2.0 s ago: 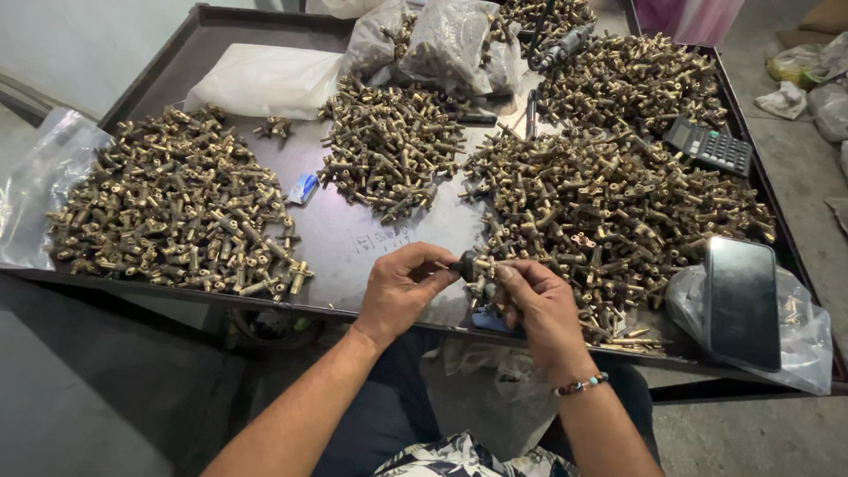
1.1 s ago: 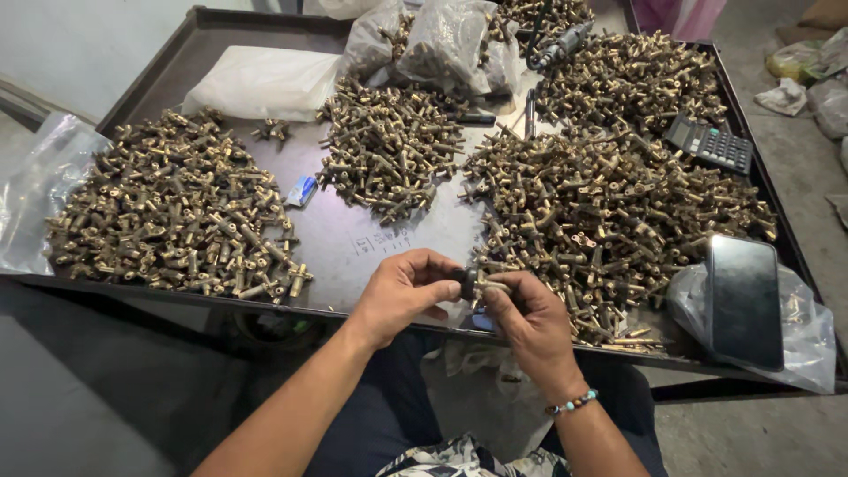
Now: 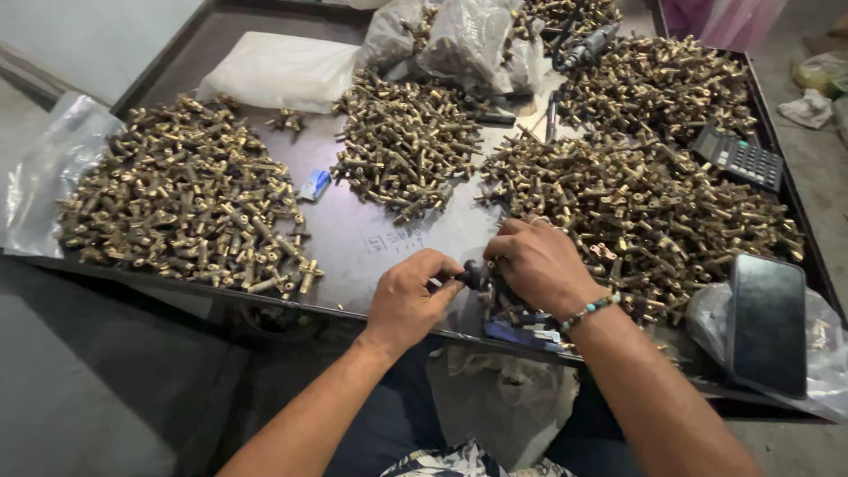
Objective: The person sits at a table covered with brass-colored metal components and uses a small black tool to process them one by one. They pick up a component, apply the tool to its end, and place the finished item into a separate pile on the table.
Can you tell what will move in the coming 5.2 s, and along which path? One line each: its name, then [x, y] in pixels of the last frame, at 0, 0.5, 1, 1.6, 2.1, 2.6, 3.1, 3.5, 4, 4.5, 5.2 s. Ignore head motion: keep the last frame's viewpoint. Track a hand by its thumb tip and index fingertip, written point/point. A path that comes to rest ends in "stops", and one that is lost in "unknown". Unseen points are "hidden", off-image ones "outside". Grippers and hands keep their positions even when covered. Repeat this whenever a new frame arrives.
small black round-headed tool: [469, 276] [473, 271] [490, 276] [500, 287] [501, 290] [479, 276] [467, 267] [473, 275] [480, 282] [491, 290] [486, 282]
brass cross-shaped fitting: hidden [512, 271] [508, 277] [508, 278] [509, 284] [493, 145] hidden hidden hidden hidden hidden
brass cross-shaped fitting: hidden hidden hidden hidden hidden hidden hidden [510, 269] [499, 279] [501, 287] hidden
left hand: [458, 285]/[455, 271] [461, 280]/[458, 267] [470, 284]/[468, 272] [474, 289]/[477, 274] [476, 293]/[478, 279] [457, 281]/[453, 269] [452, 276]/[448, 264] [459, 283]/[455, 270] [463, 287]/[464, 273] [470, 288]/[475, 279] [463, 286]/[461, 272]
right hand: [504, 262]/[491, 256] [532, 273]/[527, 268] [529, 281]/[521, 274] [525, 279]/[512, 278] [515, 290]/[507, 290] [523, 190]/[523, 166] [470, 302]/[492, 293] [518, 256]/[509, 257] [512, 285]/[505, 279] [508, 298]/[506, 286] [498, 221]/[512, 171]

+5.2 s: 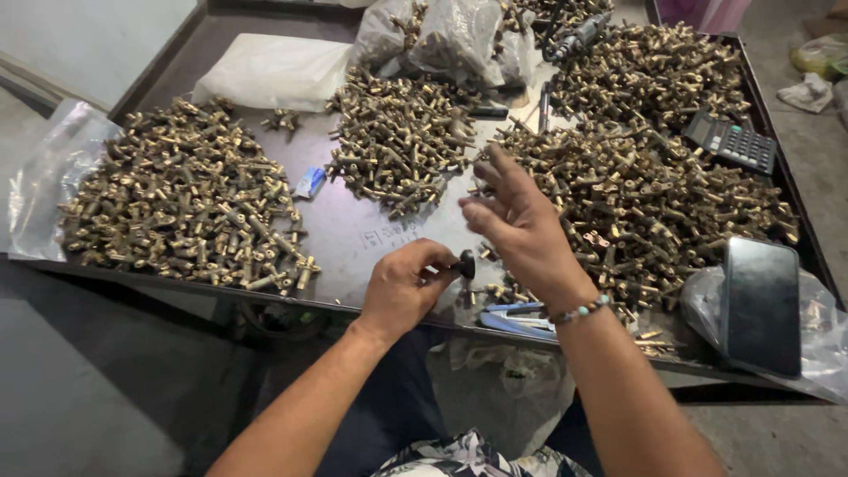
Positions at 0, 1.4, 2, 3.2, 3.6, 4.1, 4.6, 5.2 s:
small black round-headed tool: [465, 265] [458, 300] [458, 300] [488, 275] [494, 275] [488, 290] [466, 271] [435, 257]
brass cross-shaped fitting: hidden [523, 255] [527, 284] [508, 278] [512, 278] [501, 289] [487, 269] hidden
left hand: [452, 275]/[449, 261] [441, 274]/[444, 255] [455, 267]/[458, 252] [470, 276]/[474, 266] [479, 277]/[481, 264] [472, 275]/[476, 274] [452, 278]/[451, 265] [434, 270]/[429, 259]
right hand: [481, 208]/[494, 158] [535, 244]/[536, 239] [531, 281]/[530, 267] [524, 281]/[517, 278] [526, 280]/[517, 278] [506, 302]/[502, 284] [498, 268]/[491, 275] [501, 246]/[481, 226]

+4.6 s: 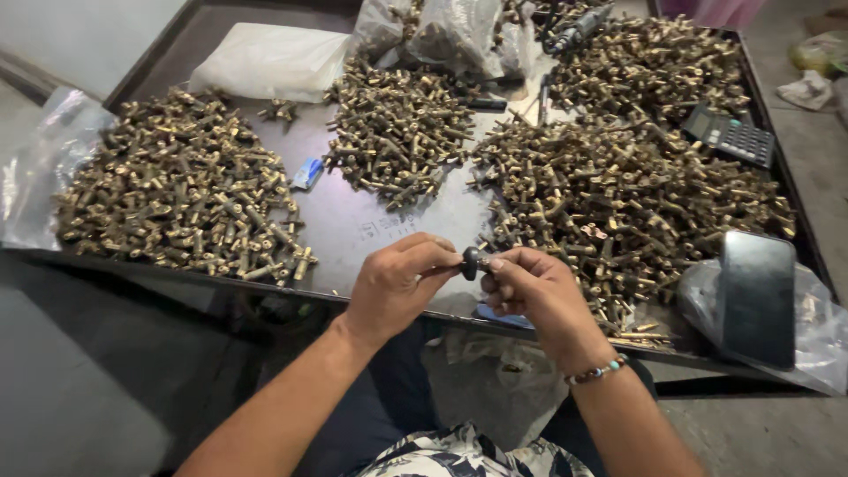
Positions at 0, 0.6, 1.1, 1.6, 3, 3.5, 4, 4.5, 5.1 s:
small black round-headed tool: [469, 264] [437, 250] [433, 248] [461, 249] [481, 271] [480, 274] [444, 268] [447, 268] [467, 255]
brass cross-shaped fitting: hidden hidden [505, 228] [523, 266] [502, 275] [506, 281] hidden hidden hidden
left hand: [454, 272]/[453, 259] [435, 264]/[431, 253] [434, 262]/[430, 252] [458, 263]/[455, 252] [475, 282]/[479, 270] [479, 285]/[482, 274] [443, 282]/[436, 270] [448, 284]/[441, 274] [466, 273]/[466, 257]
right hand: [500, 264]/[493, 271] [503, 241]/[484, 221] [495, 235]/[505, 230] [524, 263]/[525, 251] [506, 281]/[503, 284] [515, 284]/[506, 298] [507, 178]/[503, 150] [487, 284]/[500, 272] [522, 266]/[511, 267]

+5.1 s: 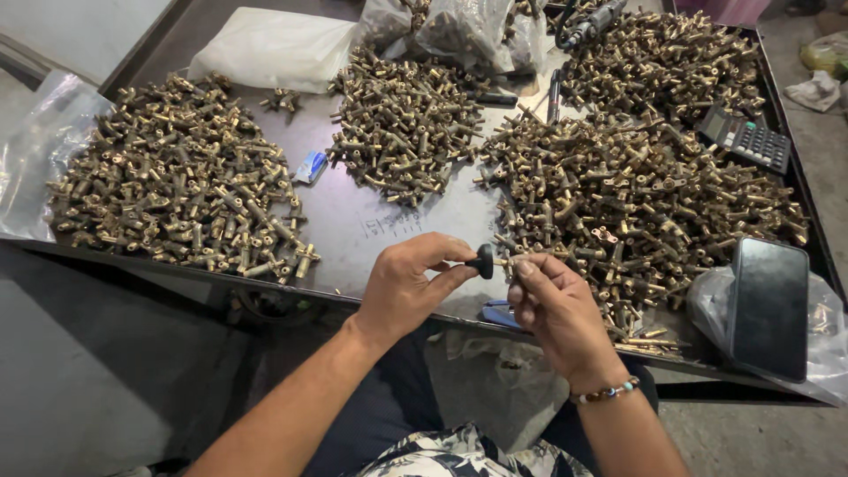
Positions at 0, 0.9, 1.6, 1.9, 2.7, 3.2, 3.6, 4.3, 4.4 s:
small black round-headed tool: [482, 261] [496, 275] [453, 267] [457, 270] [478, 260] [483, 276] [487, 301] [460, 267] [462, 267]
brass cross-shaped fitting: hidden hidden hidden hidden [507, 265] [502, 276] [508, 302] hidden hidden
left hand: [472, 272]/[472, 256] [471, 286]/[477, 276] [445, 276]/[437, 263] [449, 279]/[441, 270] [466, 267]/[468, 252] [468, 273]/[473, 267] [467, 311]/[474, 299] [451, 275]/[445, 264] [452, 279]/[446, 265]
right hand: [527, 265]/[516, 266] [518, 275]/[507, 289] [484, 194]/[497, 141] [509, 256]/[522, 243] [527, 261]/[511, 274] [507, 284]/[499, 278] [515, 287]/[509, 315] [524, 157]/[529, 131] [534, 178]/[543, 160]

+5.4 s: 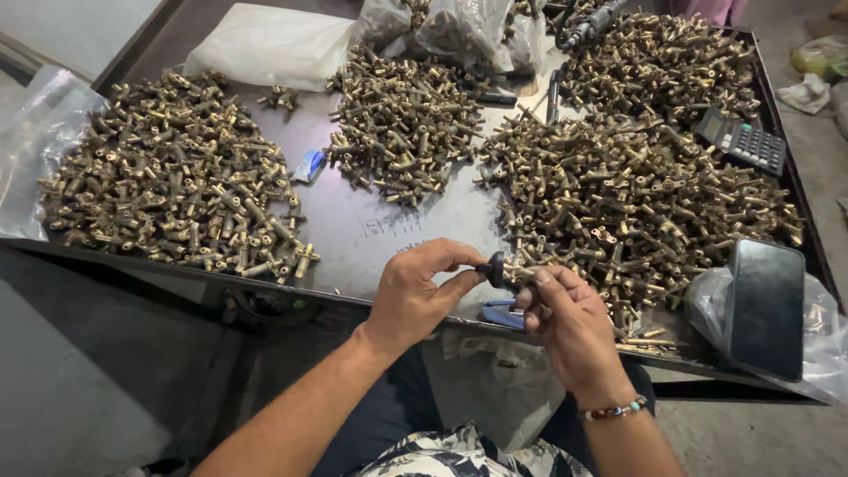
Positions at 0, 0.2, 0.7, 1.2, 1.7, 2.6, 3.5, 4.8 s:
small black round-headed tool: [494, 269] [495, 268] [491, 281] [497, 291] [466, 270] [462, 266] [452, 249] [497, 280]
brass cross-shaped fitting: [521, 273] [524, 274] [513, 283] [515, 294] hidden hidden hidden hidden
brass cross-shaped fitting: hidden hidden hidden hidden hidden hidden [495, 233] [514, 280]
left hand: [480, 277]/[482, 262] [480, 275]/[484, 260] [478, 279]/[483, 273] [487, 296]/[489, 283] [455, 281]/[447, 267] [451, 275]/[446, 264] [445, 261]/[439, 253] [479, 288]/[479, 275]
right hand: [544, 273]/[532, 276] [552, 278]/[539, 278] [523, 296]/[516, 282] [528, 303]/[519, 300] [513, 184]/[544, 122] [521, 225]/[528, 222] [491, 243]/[509, 225] [519, 273]/[509, 299]

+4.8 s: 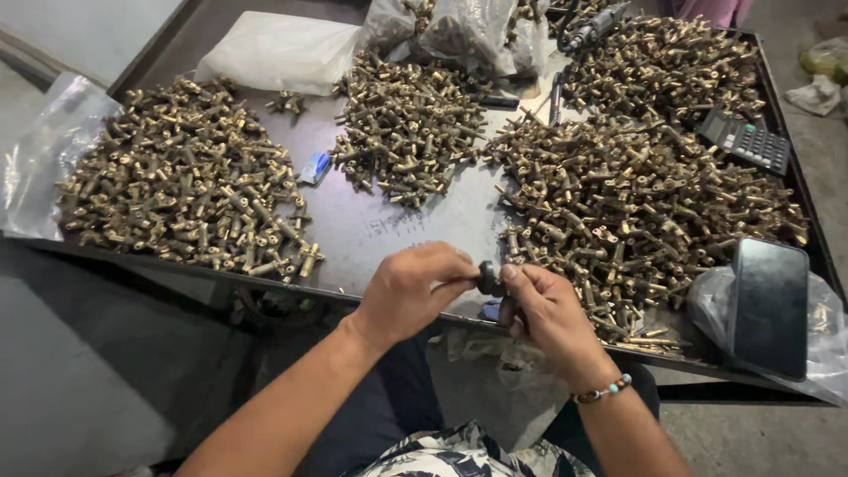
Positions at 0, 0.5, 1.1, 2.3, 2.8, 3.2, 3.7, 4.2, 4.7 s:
small black round-headed tool: [486, 277] [439, 256] [432, 252] [431, 253] [474, 271] [483, 274] [471, 278] [450, 258] [447, 263]
brass cross-shaped fitting: [506, 278] [471, 138] hidden hidden hidden hidden hidden hidden hidden
brass cross-shaped fitting: hidden hidden hidden [510, 248] [506, 277] [506, 276] [489, 277] [508, 216] hidden
left hand: [469, 286]/[469, 272] [427, 270]/[423, 254] [424, 265]/[419, 257] [422, 263]/[418, 252] [459, 279]/[462, 265] [467, 279]/[470, 266] [458, 283]/[464, 270] [439, 270]/[435, 255] [436, 274]/[432, 264]
right hand: [510, 272]/[501, 298] [509, 169]/[503, 150] [482, 162]/[494, 149] [491, 256]/[501, 244] [515, 278]/[509, 276] [514, 285]/[509, 272] [498, 290]/[496, 275] [521, 219]/[512, 217] [496, 166]/[505, 151]

